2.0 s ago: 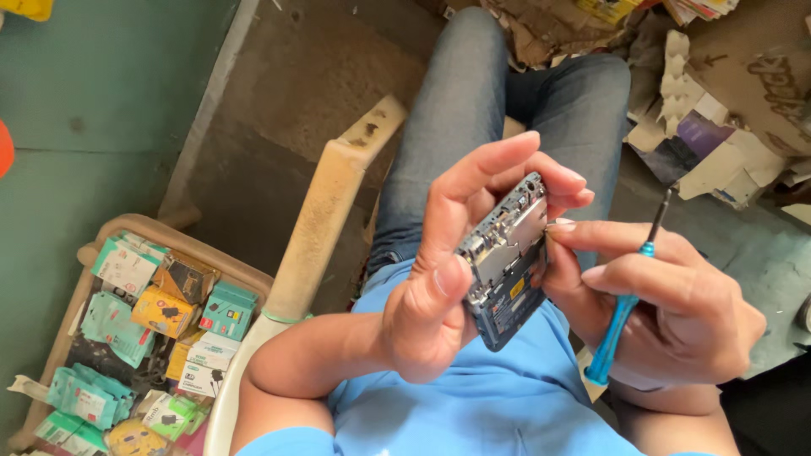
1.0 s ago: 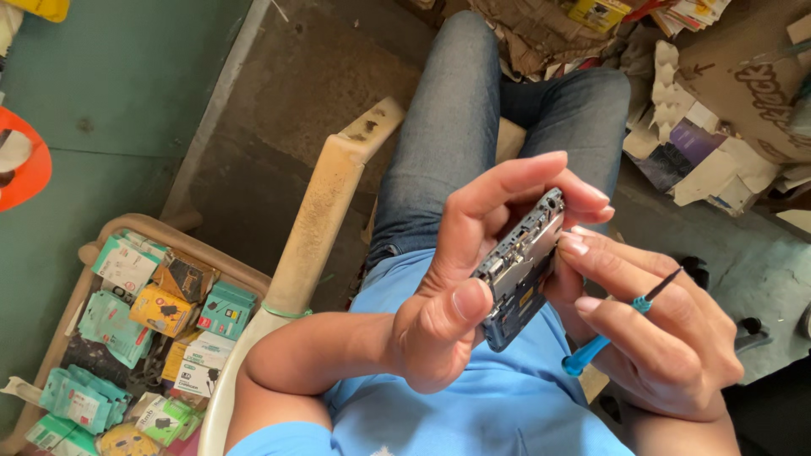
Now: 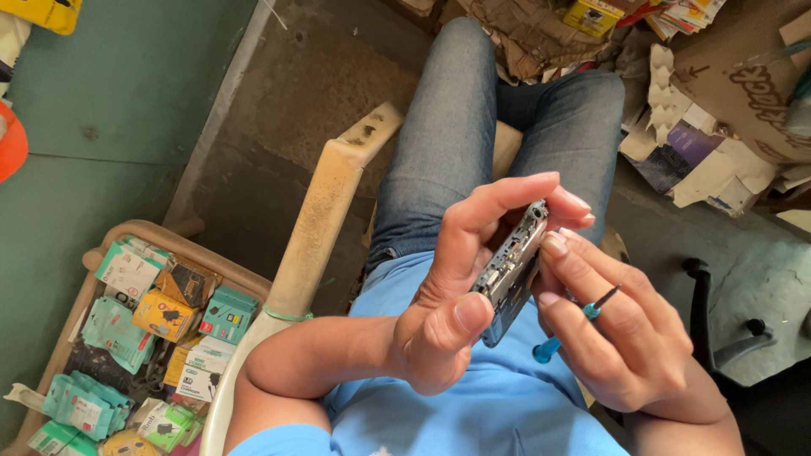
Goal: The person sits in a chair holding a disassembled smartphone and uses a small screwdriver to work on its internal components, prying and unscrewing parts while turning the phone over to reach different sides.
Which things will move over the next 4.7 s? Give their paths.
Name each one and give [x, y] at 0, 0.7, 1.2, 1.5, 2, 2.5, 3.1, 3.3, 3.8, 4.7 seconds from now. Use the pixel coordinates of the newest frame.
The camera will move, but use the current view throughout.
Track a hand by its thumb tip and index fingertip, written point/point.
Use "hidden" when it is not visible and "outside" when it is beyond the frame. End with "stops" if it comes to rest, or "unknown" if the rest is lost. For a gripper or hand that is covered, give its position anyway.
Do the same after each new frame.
disassembled smartphone: [512, 272] [516, 278] [572, 282] [547, 288] [542, 282] [577, 278] [602, 293] [601, 295] [607, 299] [576, 271]
small blue screwdriver: [574, 327] [561, 356] [615, 349] [587, 358] [620, 352] [693, 278] [708, 301] [707, 306] [713, 315] [667, 235]
left hand: [471, 305]/[532, 193] [475, 295]/[532, 186] [583, 264]/[602, 174] [565, 261]/[574, 190] [542, 259]/[545, 190] [586, 275]/[584, 216] [602, 301]/[623, 250] [604, 307]/[625, 248] [605, 307]/[626, 256] [599, 280]/[598, 184]
right hand: [546, 277]/[561, 284] [485, 339]/[554, 311] [550, 307]/[607, 318] [531, 312]/[581, 331] [530, 340]/[606, 324] [605, 277]/[664, 249] [615, 300]/[689, 274] [608, 304]/[690, 278] [613, 308]/[697, 285] [595, 252]/[629, 210]

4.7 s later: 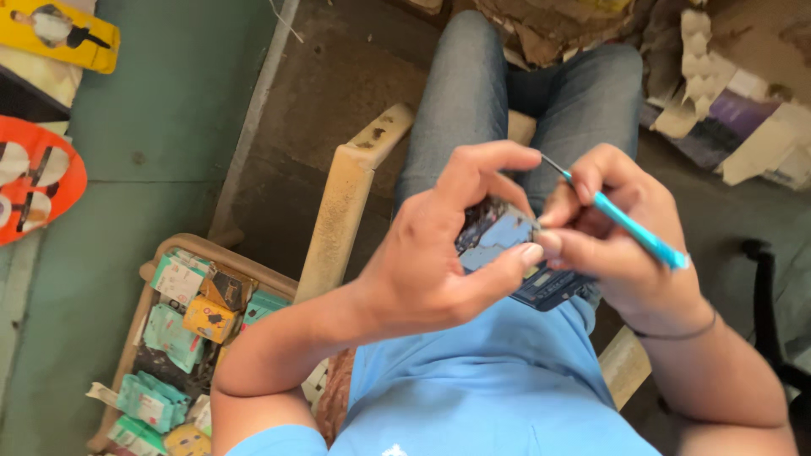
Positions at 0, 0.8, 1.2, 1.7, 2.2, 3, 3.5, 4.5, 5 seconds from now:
disassembled smartphone: [522, 255] [582, 282] [596, 276] [611, 266] [625, 262] [626, 263] [630, 264] [565, 224] [563, 224]
small blue screwdriver: [617, 215] [631, 213] [640, 207] [646, 200] [662, 199] [666, 195] [665, 193] [647, 231] [643, 229]
left hand: [528, 261]/[520, 171] [553, 264]/[586, 232] [567, 258]/[603, 226] [587, 238]/[625, 213] [610, 217]/[642, 199] [607, 220]/[632, 205] [608, 221]/[636, 210] [566, 227]/[561, 208] [563, 226]/[555, 208]
right hand: [551, 236]/[581, 193] [586, 241]/[583, 206] [599, 238]/[590, 206] [603, 229]/[597, 198] [623, 221]/[615, 198] [628, 223]/[615, 196] [633, 220]/[619, 192] [576, 232]/[641, 209] [573, 233]/[635, 207]

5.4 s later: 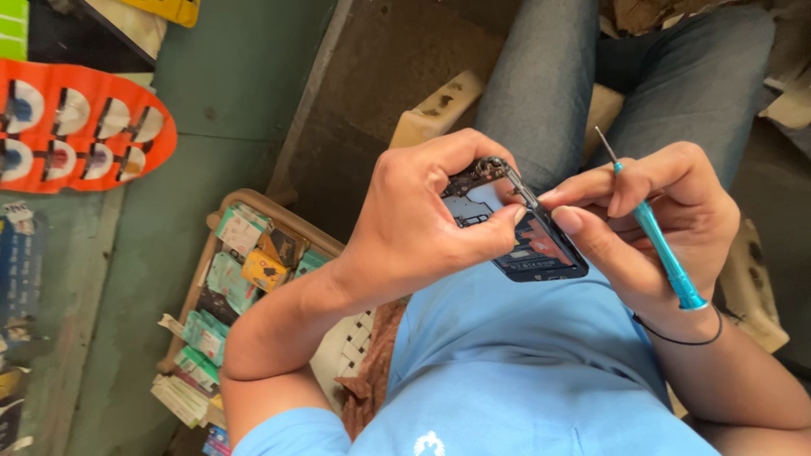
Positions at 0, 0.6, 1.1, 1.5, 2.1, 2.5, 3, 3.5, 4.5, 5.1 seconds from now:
disassembled smartphone: [511, 222] [533, 228] [542, 232] [542, 233] [537, 229] [542, 230] [547, 228] [543, 230] [523, 219] [521, 222]
small blue screwdriver: [650, 223] [666, 221] [681, 241] [674, 232] [666, 203] [685, 209] [696, 207] [672, 210] [641, 190] [649, 202]
left hand: [516, 211]/[514, 185] [540, 217]/[530, 197] [558, 221]/[540, 203] [554, 222]/[542, 197] [543, 228]/[541, 193] [550, 221]/[541, 194] [558, 219]/[556, 186] [551, 219]/[540, 201] [535, 206]/[525, 184] [535, 209]/[523, 171]
right hand: [574, 210]/[620, 194] [587, 213]/[637, 198] [607, 234]/[655, 218] [592, 230]/[642, 215] [577, 233]/[610, 189] [597, 233]/[624, 200] [603, 227]/[633, 190] [583, 228]/[618, 191] [568, 211]/[596, 171] [576, 224]/[612, 187]

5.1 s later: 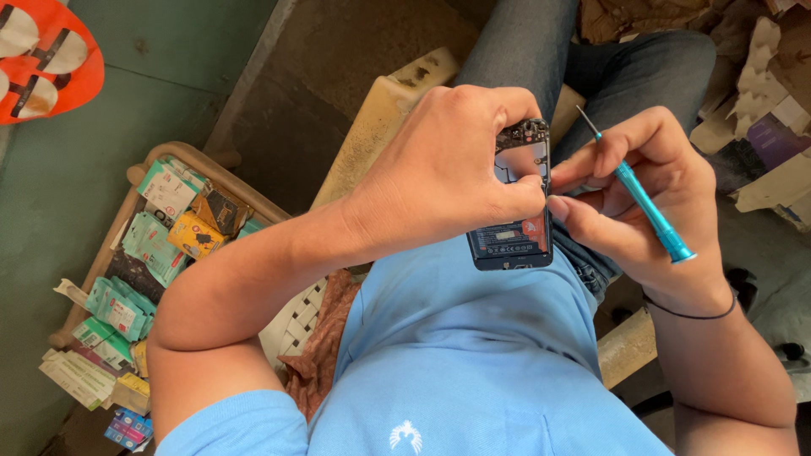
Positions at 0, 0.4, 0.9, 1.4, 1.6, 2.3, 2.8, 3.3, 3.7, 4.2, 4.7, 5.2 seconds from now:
disassembled smartphone: [512, 196] [512, 199] [505, 194] [509, 193] [512, 196] [549, 245] [570, 260] [575, 260] [581, 227] stops
small blue screwdriver: [636, 187] [629, 202] [623, 201] [620, 198] [622, 200] [670, 210] [683, 211] [688, 213] [715, 229] [669, 243] stops
left hand: [534, 183]/[523, 143] [530, 185]/[521, 149] [521, 180]/[510, 155] [535, 187]/[518, 159] [533, 191]/[524, 160] [507, 256]/[582, 134] [520, 258]/[579, 163] [531, 247]/[587, 160] [538, 211]/[574, 129] [534, 248]/[553, 132] [537, 268]/[549, 145] [545, 279]/[549, 163]
right hand: [562, 204]/[603, 170] [558, 221]/[600, 174] [559, 200]/[592, 181] [547, 197]/[590, 178] [551, 198]/[598, 179] [603, 223]/[631, 191] [628, 226]/[649, 202] [634, 223]/[652, 203] [668, 255]/[678, 200] [564, 304]/[623, 179] [554, 300]/[616, 187] [562, 299]/[622, 187]

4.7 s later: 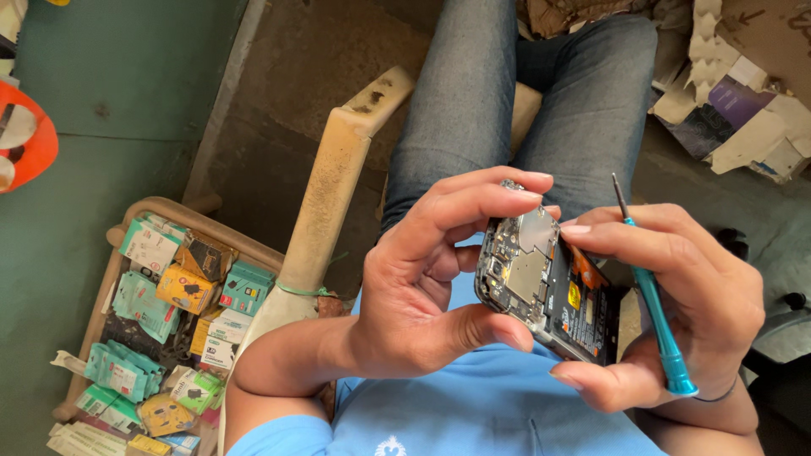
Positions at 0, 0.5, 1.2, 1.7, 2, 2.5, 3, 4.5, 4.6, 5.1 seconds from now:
disassembled smartphone: [549, 281] [555, 278] [569, 277] [573, 275] [574, 272] [574, 274] [574, 275] [579, 244] [581, 247] [601, 262]
small blue screwdriver: [650, 291] [654, 290] [665, 288] [668, 291] [669, 288] [668, 290] [665, 288] [697, 237] [694, 236] [703, 239]
left hand: [519, 345]/[513, 199] [530, 351]/[515, 218] [548, 348]/[530, 226] [551, 346]/[537, 229] [554, 346]/[538, 228] [558, 355]/[539, 232] [561, 357]/[541, 230] [486, 213]/[552, 121] [492, 215]/[553, 125] [502, 225]/[555, 146]
right hand: [547, 359]/[592, 226] [555, 354]/[599, 225] [568, 348]/[607, 224] [572, 340]/[612, 231] [571, 338]/[607, 226] [571, 337]/[607, 228] [572, 337]/[607, 224] [665, 250]/[636, 265] [668, 248]/[639, 266] [700, 247]/[622, 258]

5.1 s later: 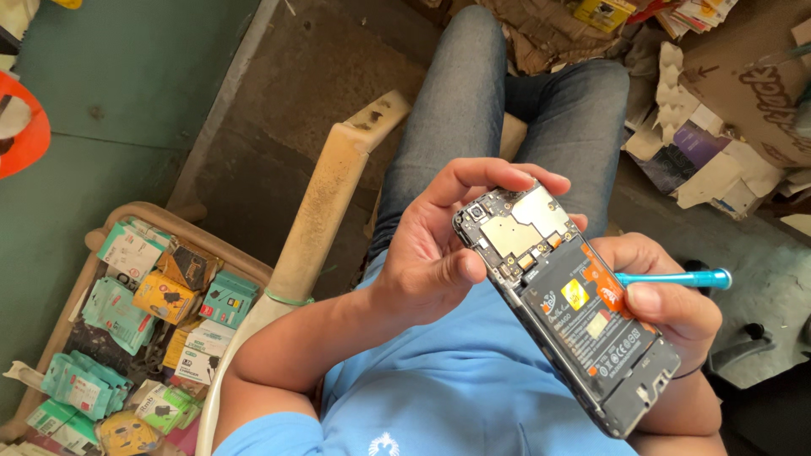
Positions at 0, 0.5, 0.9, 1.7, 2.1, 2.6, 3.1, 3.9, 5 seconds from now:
disassembled smartphone: [559, 299] [564, 312] [513, 262] [504, 253] [506, 258] [507, 274] [514, 283] [516, 276] [518, 289]
small blue screwdriver: [654, 280] [657, 289] [621, 327] [582, 334] [580, 337] [628, 343] [629, 342] [631, 348] [614, 359]
left hand: [463, 262]/[517, 190] [465, 274]/[518, 204] [509, 284]/[507, 184] [531, 282]/[486, 214] [531, 285]/[491, 227] [541, 305]/[491, 244] [549, 304]/[496, 251] [548, 298]/[497, 243] [549, 307]/[496, 260]
right hand: [651, 288]/[583, 294] [659, 300]/[591, 304] [554, 307]/[545, 298] [527, 299]/[532, 277] [525, 308]/[533, 284] [561, 303]/[574, 269] [553, 298]/[573, 275] [563, 286]/[577, 276] [558, 292]/[578, 292]

